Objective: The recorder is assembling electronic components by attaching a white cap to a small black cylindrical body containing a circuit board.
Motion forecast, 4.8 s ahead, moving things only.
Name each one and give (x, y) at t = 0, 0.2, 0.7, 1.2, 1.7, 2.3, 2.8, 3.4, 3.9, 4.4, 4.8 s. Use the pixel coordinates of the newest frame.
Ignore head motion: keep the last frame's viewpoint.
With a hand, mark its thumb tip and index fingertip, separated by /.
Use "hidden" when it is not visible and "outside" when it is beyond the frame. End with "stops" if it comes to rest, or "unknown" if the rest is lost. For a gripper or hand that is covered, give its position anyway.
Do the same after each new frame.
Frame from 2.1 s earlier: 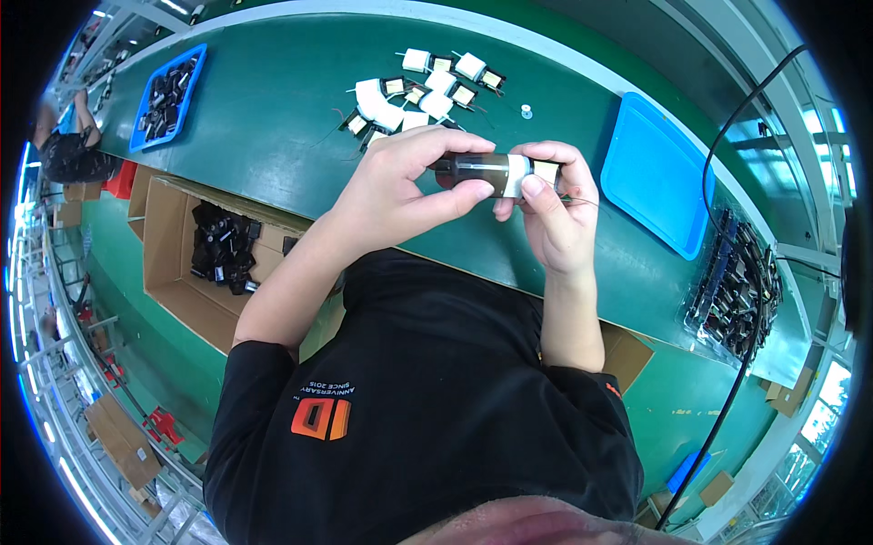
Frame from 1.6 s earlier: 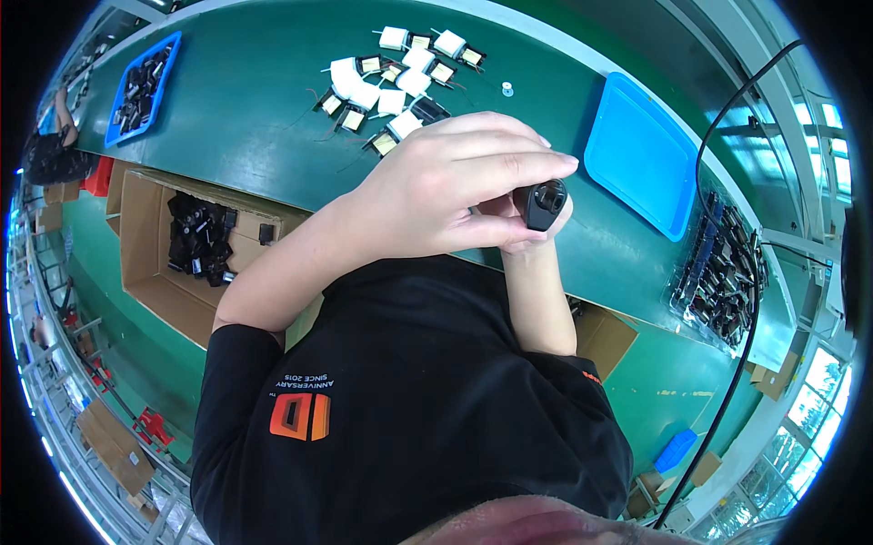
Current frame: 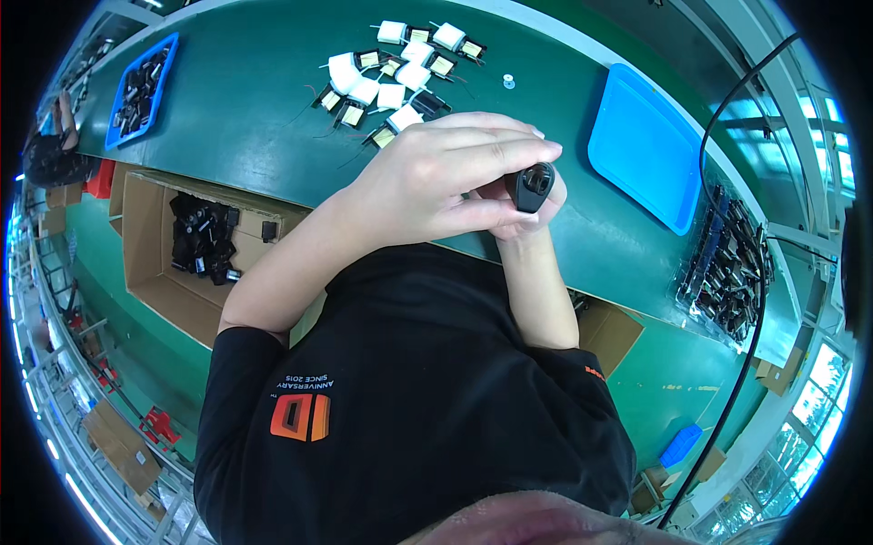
dark translucent shell with mouthpiece: hidden hidden hidden hidden hidden hidden hidden (313, 134) (419, 162) (436, 173) (436, 174)
white-capped core with black battery base: hidden hidden hidden hidden hidden outside outside (496, 154) (509, 177) stops
left hand: (518, 214)/(554, 151) (506, 206)/(545, 146) (494, 213)/(523, 114) (533, 243)/(529, 110) (181, 211)/(182, 205) (252, 207)/(255, 207) (182, 218)/(170, 219) (340, 157)/(290, 126) (413, 191)/(415, 136) (429, 195)/(452, 145) (437, 200)/(458, 145)
right hand: (533, 151)/(516, 131) (543, 159)/(509, 118) (509, 230)/(514, 122) (537, 230)/(533, 135) (583, 340)/(585, 325) outside outside (483, 168)/(498, 122) (487, 193)/(502, 154) (492, 199)/(503, 164) (486, 195)/(494, 159)

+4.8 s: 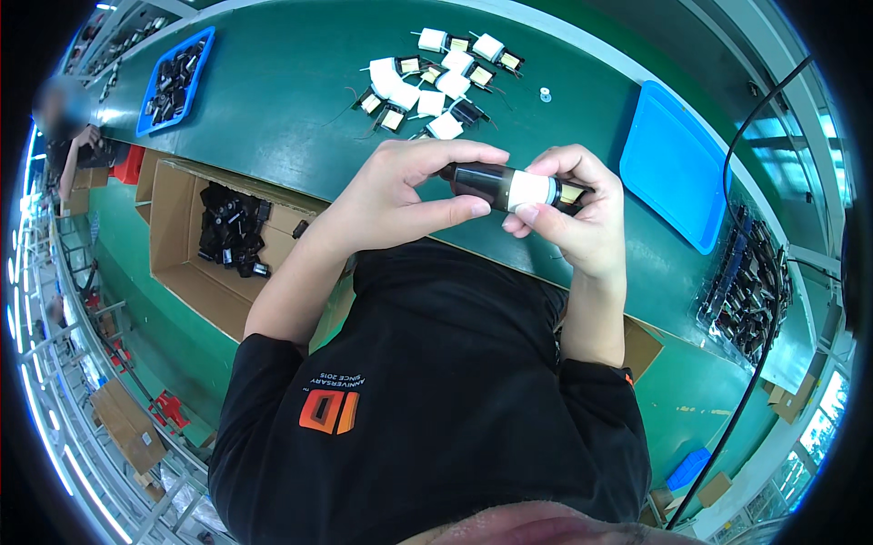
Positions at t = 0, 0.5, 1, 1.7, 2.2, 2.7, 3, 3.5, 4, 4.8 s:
dark translucent shell with mouthpiece: (477, 183) (543, 190) (561, 200) (556, 200) (552, 195) (551, 196) (550, 193) (555, 203) (493, 180) (561, 193)
white-capped core with black battery base: (548, 193) hidden hidden hidden hidden hidden hidden hidden hidden (546, 137)
left hand: (477, 208)/(499, 156) (520, 220)/(552, 152) (545, 224)/(582, 165) (542, 221)/(581, 167) (532, 214)/(573, 160) (539, 215)/(577, 162) (540, 221)/(577, 164) (535, 217)/(577, 167) (505, 196)/(533, 125) (572, 269)/(542, 103)
right hand: (524, 206)/(532, 172) (566, 176)/(551, 141) (564, 176)/(530, 141) (563, 172)/(529, 142) (558, 170)/(526, 143) (560, 171)/(529, 133) (555, 172)/(525, 137) (562, 169)/(534, 141) (493, 212)/(537, 118) (550, 235)/(559, 137)

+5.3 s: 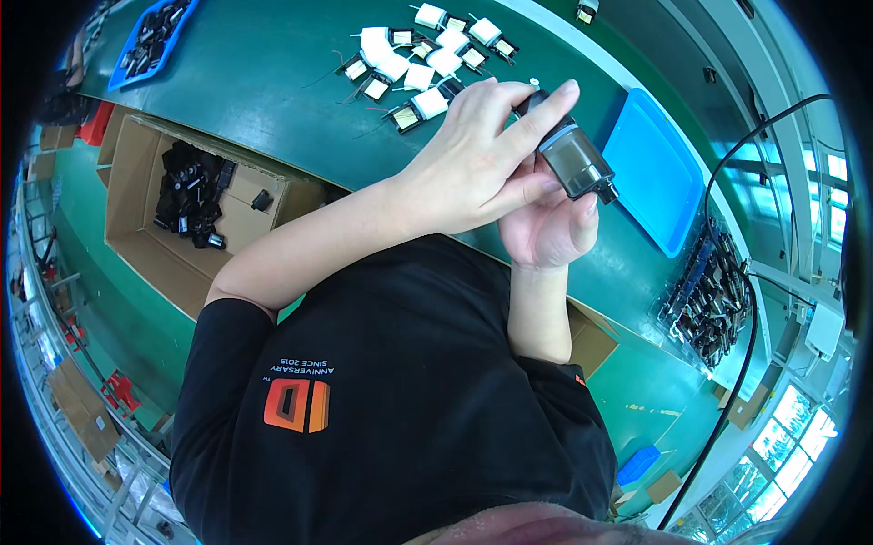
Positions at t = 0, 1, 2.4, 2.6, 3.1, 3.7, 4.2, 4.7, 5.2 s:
dark translucent shell with mouthpiece: (578, 163) (551, 212) hidden hidden hidden hidden hidden hidden hidden
white-capped core with black battery base: (542, 116) (538, 159) hidden hidden hidden hidden hidden hidden hidden
white-capped core with black battery base: hidden hidden outside outside outside outside (530, 125) (542, 158) (533, 155)
dark translucent shell with mouthpiece: hidden hidden hidden hidden hidden (278, 124) (448, 122) (456, 137) (459, 134)
left hand: (539, 180)/(571, 93) (520, 236)/(542, 103) (255, 193)/(241, 188) (262, 202)/(253, 195) (264, 224)/(260, 210) (291, 151)/(282, 98) (441, 159)/(474, 98) (456, 170)/(483, 122) (465, 164)/(484, 123)
right hand: (590, 208)/(560, 119) (539, 254)/(559, 171) (637, 92)/(650, 89) (632, 54)/(651, 50) (542, 4)/(566, 5) outside (522, 156)/(538, 122) (511, 172)/(535, 140) (504, 174)/(530, 134)

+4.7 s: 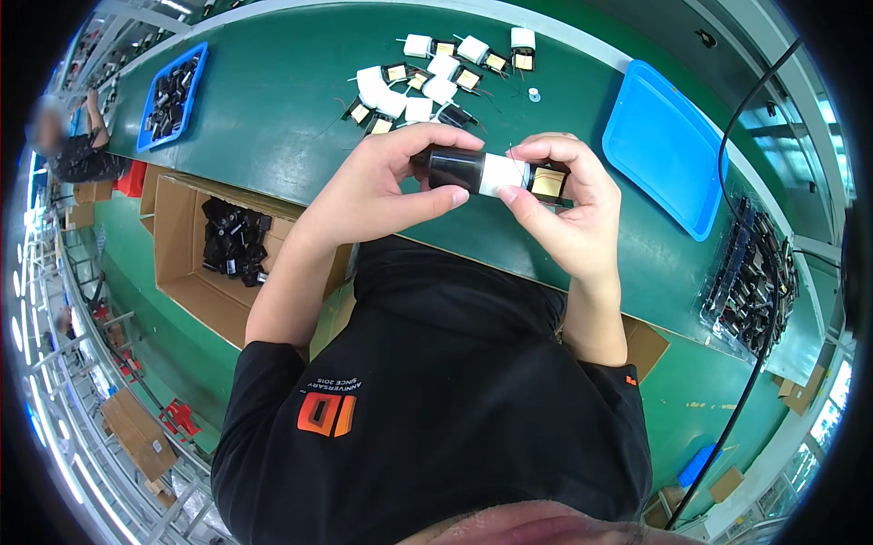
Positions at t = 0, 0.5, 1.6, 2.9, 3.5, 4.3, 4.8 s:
white-capped core with black battery base: (525, 178) (519, 176) hidden hidden hidden (524, 137) (515, 132)
dark translucent shell with mouthpiece: (450, 168) (455, 163) (572, 215) (562, 211) (548, 203) (520, 195) (518, 185)
left hand: (455, 200)/(474, 148) (466, 192)/(478, 147) (561, 234)/(585, 180) (556, 235)/(575, 180) (542, 232)/(568, 176) (510, 261)/(514, 96) (510, 226)/(513, 103)
right hand: (508, 193)/(525, 158) (504, 195)/(522, 151) (577, 189)/(558, 166) (561, 163)/(545, 156) (580, 179)/(564, 162) (510, 237)/(532, 143) (510, 225)/(529, 137)

